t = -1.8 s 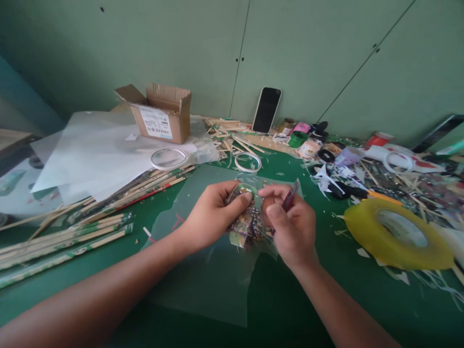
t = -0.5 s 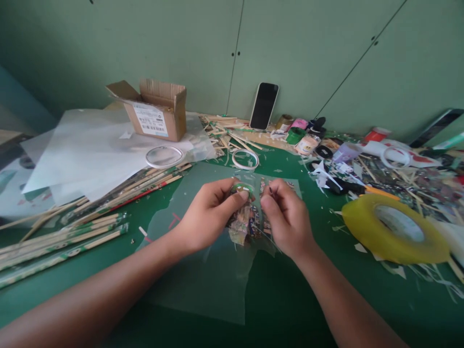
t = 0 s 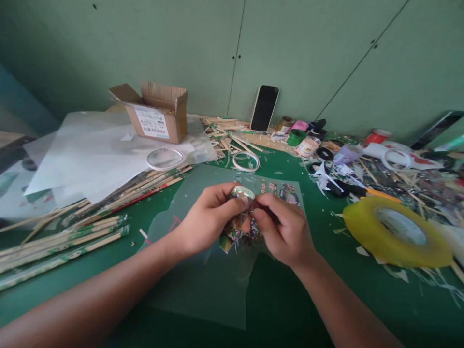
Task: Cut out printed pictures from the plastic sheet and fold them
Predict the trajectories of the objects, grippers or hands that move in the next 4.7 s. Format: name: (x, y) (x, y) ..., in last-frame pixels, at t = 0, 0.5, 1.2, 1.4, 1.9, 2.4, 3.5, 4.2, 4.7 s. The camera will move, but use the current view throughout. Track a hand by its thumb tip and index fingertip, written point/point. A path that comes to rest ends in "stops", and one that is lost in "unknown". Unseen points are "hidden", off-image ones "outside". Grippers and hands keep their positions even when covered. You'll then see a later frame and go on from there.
colorful printed plastic cutout: (236, 221) (231, 215) (238, 227) (239, 228) (239, 228) (244, 228) (240, 232) (237, 235) (234, 234)
left hand: (252, 199)/(246, 214) (250, 197)/(244, 211) (262, 199)/(249, 218) (262, 198)/(252, 219) (257, 195)/(245, 214) (261, 196)/(252, 217) (257, 200)/(243, 220) (261, 208)/(249, 224) (258, 209)/(244, 224)
right hand: (255, 210)/(252, 215) (256, 209)/(248, 206) (259, 207)/(251, 211) (258, 208)/(251, 213) (252, 210)/(245, 208) (247, 212)/(246, 205) (251, 210)/(242, 197) (253, 211)/(242, 200) (253, 213)/(238, 199)

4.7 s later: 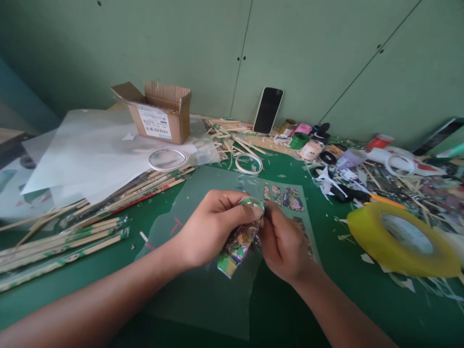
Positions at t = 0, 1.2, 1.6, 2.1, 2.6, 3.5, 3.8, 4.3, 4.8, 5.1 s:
colorful printed plastic cutout: (240, 240) (237, 243) (237, 247) (236, 249) (233, 251) (232, 251) (232, 250) (230, 252) (231, 250) (236, 238)
left hand: (266, 215)/(251, 230) (263, 219)/(246, 233) (265, 221)/(246, 236) (263, 224)/(249, 239) (262, 231)/(252, 244) (264, 231)/(252, 247) (264, 230)/(250, 246) (261, 232)/(244, 244) (262, 235)/(239, 244) (259, 229)/(236, 236)
right hand: (258, 218)/(244, 203) (260, 220)/(254, 228) (261, 221)/(251, 225) (262, 221)/(253, 228) (259, 223)/(249, 229) (260, 221)/(248, 228) (260, 223)/(246, 226) (258, 222)/(246, 225) (260, 221)/(246, 223) (266, 214)/(256, 213)

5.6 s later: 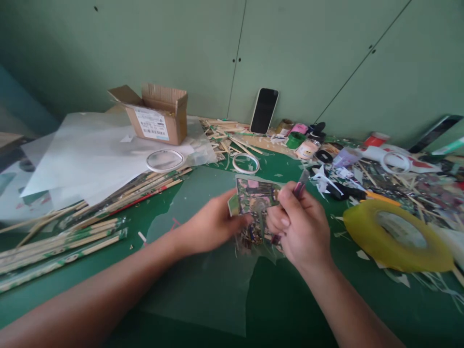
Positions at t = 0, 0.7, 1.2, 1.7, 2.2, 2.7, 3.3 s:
colorful printed plastic cutout: (254, 209) (220, 200) (220, 201) (224, 205) stops
small purple cutting tool: (291, 203) (279, 200) (256, 208) (260, 212) stops
left hand: (256, 213)/(255, 209) (247, 194)/(236, 223) (246, 190)/(246, 217) (254, 195)/(252, 225) (248, 196)/(251, 227) (255, 199)/(251, 229) (251, 199)/(252, 230)
right hand: (277, 189)/(284, 206) (265, 209)/(257, 216) (253, 211)/(245, 215) (256, 211)/(248, 210) stops

